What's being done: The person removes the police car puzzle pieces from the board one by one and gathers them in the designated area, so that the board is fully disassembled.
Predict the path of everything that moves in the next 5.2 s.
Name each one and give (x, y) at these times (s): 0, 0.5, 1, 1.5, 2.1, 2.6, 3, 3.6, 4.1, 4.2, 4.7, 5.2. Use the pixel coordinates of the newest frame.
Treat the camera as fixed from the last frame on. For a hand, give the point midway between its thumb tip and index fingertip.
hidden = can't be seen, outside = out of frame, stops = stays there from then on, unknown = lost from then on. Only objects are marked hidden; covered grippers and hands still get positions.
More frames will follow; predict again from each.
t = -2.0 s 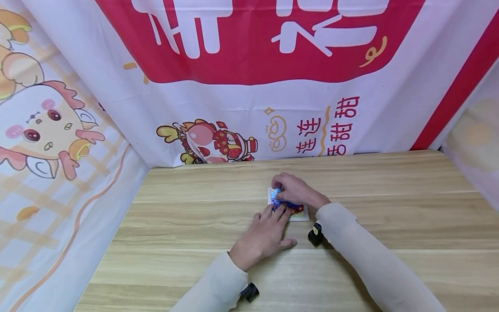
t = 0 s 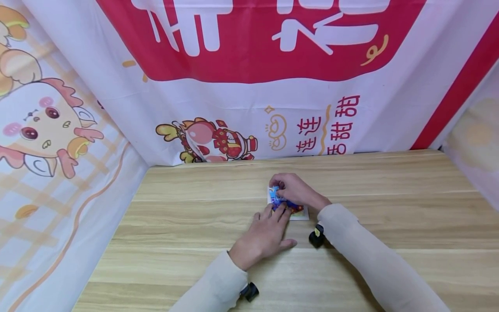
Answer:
light blue corner puzzle piece: (274, 192) (274, 192) (277, 189) (289, 182) (317, 178) (326, 177) stops
right hand: (269, 190) (269, 190) (272, 186) (285, 179) (312, 175) (322, 174) stops

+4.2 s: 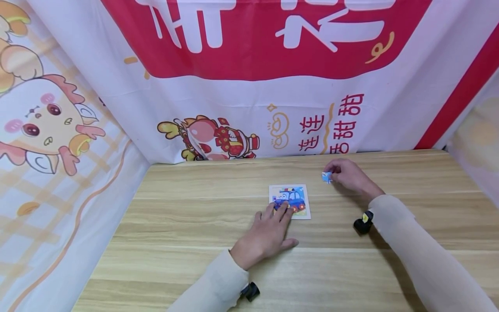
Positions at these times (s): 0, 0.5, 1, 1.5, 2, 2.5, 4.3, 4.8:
right hand: (323, 174) (323, 174) (323, 174) (307, 172) (288, 181) (280, 187) (278, 192) (278, 192)

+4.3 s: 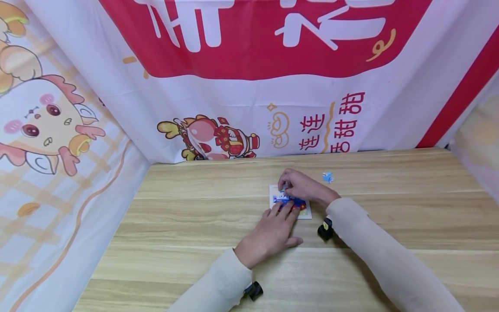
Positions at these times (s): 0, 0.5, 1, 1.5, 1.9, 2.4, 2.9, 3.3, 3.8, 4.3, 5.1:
puzzle piece with police siren: (285, 191) (286, 191) (285, 191) (285, 191) (285, 191) (285, 191) (286, 190) (286, 190) (287, 189) (295, 186) (330, 175)
right hand: (278, 192) (278, 191) (278, 191) (279, 191) (279, 190) (278, 190) (279, 188) (279, 189) (280, 188) (287, 184) (324, 172)

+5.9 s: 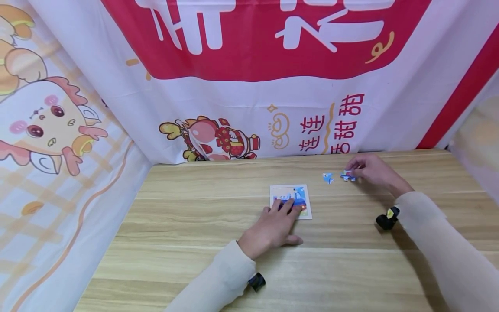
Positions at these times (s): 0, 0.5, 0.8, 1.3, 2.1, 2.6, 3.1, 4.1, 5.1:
right hand: (344, 170) (342, 173) (341, 173) (341, 174) (334, 172) (318, 174) (298, 183) (291, 192) (292, 193)

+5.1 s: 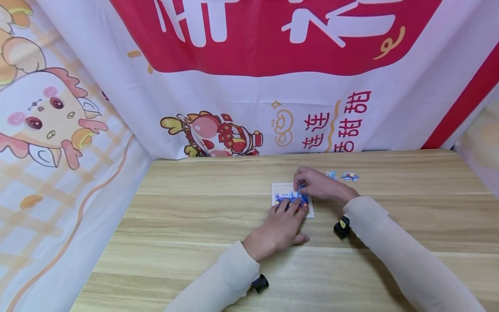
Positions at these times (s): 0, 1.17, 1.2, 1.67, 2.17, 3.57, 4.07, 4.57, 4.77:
sky blue corner puzzle piece: (302, 190) (301, 188) (301, 188) (300, 187) (300, 188) (324, 178) (353, 172) (369, 175) (370, 176)
right hand: (295, 192) (292, 189) (292, 188) (293, 188) (293, 188) (318, 175) (345, 169) (362, 172) (364, 172)

